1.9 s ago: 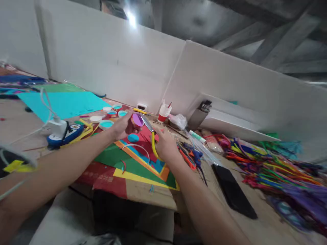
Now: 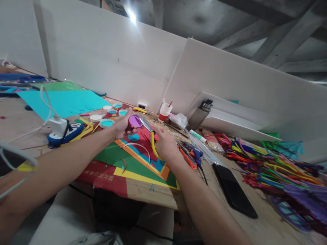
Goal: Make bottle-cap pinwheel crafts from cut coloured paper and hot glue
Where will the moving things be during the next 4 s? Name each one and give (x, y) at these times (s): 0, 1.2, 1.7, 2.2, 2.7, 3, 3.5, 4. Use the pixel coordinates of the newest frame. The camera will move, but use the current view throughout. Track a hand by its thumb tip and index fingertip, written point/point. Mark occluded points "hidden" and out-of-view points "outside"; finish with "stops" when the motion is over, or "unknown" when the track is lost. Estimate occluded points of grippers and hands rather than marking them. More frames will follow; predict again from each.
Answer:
scissors with yellow and red handles: (152, 131) (151, 133) (151, 133) (150, 133) (157, 130) (160, 126) (155, 129) (150, 132)
bottle cap with purple paper: (135, 121) (131, 122) (134, 124) (132, 123) (139, 125) (142, 121) (137, 114) (135, 117)
left hand: (132, 105)/(141, 120) (131, 105)/(136, 123) (132, 106)/(138, 126) (132, 107)/(135, 128) (139, 112)/(146, 121) (142, 124)/(147, 114) (136, 111)/(141, 109) (134, 108)/(139, 117)
right hand: (156, 138)/(153, 128) (155, 139)/(151, 132) (152, 138)/(151, 132) (154, 140)/(151, 133) (155, 133)/(154, 131) (156, 130)/(156, 133) (149, 134)/(151, 137) (145, 136)/(148, 144)

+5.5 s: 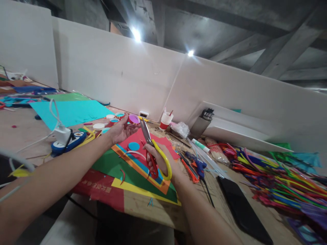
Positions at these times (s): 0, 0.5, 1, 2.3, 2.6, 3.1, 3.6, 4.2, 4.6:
scissors with yellow and red handles: (151, 141) (160, 136) (168, 135) (151, 142) (151, 142) (151, 142) (151, 142) (149, 144) (149, 144)
bottle cap with purple paper: (134, 119) (144, 136) hidden (138, 124) stops
left hand: (127, 114)/(135, 120) (143, 126)/(146, 134) (153, 139)/(158, 135) (137, 118)/(143, 119) (137, 119)/(144, 119) (137, 119)/(144, 119) (137, 119)/(144, 119) (138, 119)/(143, 124) (139, 120)/(144, 124)
right hand: (145, 146)/(147, 151) (149, 143)/(154, 136) (154, 140)/(158, 136) (146, 145)/(146, 154) (146, 145)/(145, 153) (146, 144)/(145, 152) (145, 145)/(149, 154) (143, 147)/(147, 157) (143, 147)/(147, 155)

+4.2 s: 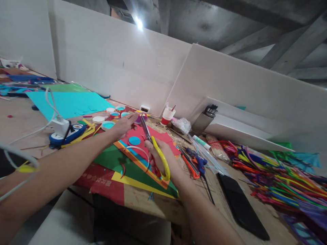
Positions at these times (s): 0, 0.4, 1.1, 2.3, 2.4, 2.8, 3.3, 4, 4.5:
scissors with yellow and red handles: (151, 138) (150, 138) (151, 138) (157, 135) stops
bottle cap with purple paper: (141, 118) (141, 119) (142, 120) (135, 121) (135, 121) (134, 121) (134, 121) (134, 123) (137, 125)
left hand: (140, 113)/(144, 118) (141, 113)/(146, 118) (141, 115)/(147, 118) (142, 121)/(141, 118) (142, 121)/(141, 118) (142, 121)/(140, 119) (142, 121)/(139, 120) (141, 123)/(140, 122) (143, 126)/(143, 123)
right hand: (144, 141)/(148, 152) (145, 141)/(148, 150) (145, 141)/(150, 150) (160, 143)/(157, 136) (160, 143)/(156, 136) (161, 144)/(156, 136) (162, 145)/(157, 138) (161, 145)/(157, 139) (160, 144)/(155, 136)

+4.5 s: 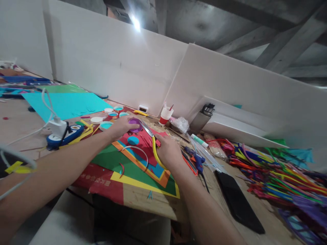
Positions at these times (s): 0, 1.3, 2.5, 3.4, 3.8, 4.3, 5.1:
scissors with yellow and red handles: (153, 136) (153, 137) (153, 137) (152, 138) (152, 140) (152, 143) (154, 132)
left hand: (141, 126)/(141, 123) (139, 122)/(139, 124) (137, 124)/(139, 124) (138, 124)/(138, 126) (138, 122)/(137, 120) (140, 125)/(139, 123) (136, 116)/(134, 115)

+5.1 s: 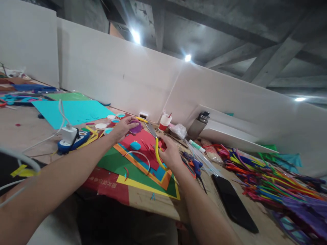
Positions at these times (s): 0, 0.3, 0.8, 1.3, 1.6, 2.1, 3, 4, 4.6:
bottle cap with purple paper: (136, 127) (135, 126) (136, 127) (137, 130) (137, 130) (137, 130) (138, 129) (149, 144) (150, 146)
left hand: (140, 123)/(138, 122) (141, 124)/(140, 122) (142, 126)/(141, 123) (142, 127)/(142, 126) (142, 127)/(141, 126) (142, 128)/(141, 128) (143, 129)/(143, 124) (145, 145)/(148, 143) (147, 147)/(147, 146)

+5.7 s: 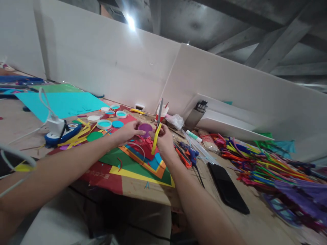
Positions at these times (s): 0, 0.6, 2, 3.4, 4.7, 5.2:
scissors with yellow and red handles: (159, 125) (158, 124) (147, 129) (145, 131) (143, 132) (143, 133)
bottle cap with purple paper: (145, 130) (143, 133) (135, 121) (138, 120) stops
left hand: (149, 133)/(146, 128) (144, 124)/(151, 129) (134, 114)/(141, 114) (134, 112)/(145, 113) stops
right hand: (149, 131)/(155, 123) (150, 129)/(153, 123) (141, 136)/(142, 135) (142, 134)/(141, 139) (137, 138)/(138, 139) (138, 138)/(140, 142)

